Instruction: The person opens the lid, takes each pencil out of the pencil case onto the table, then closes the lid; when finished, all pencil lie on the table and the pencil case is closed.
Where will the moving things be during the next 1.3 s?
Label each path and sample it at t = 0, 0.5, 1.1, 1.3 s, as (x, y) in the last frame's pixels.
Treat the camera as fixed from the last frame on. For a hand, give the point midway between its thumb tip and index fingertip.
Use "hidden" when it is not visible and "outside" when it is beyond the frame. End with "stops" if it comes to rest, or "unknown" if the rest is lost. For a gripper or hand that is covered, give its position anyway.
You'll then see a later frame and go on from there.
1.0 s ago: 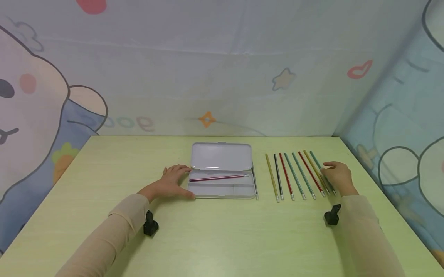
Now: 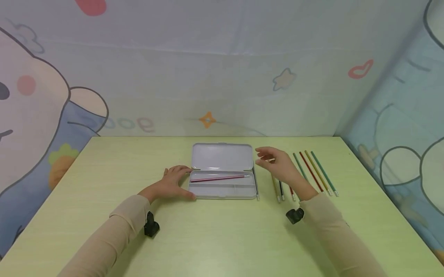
right hand: (253, 155) (229, 167) (227, 174) (226, 176)

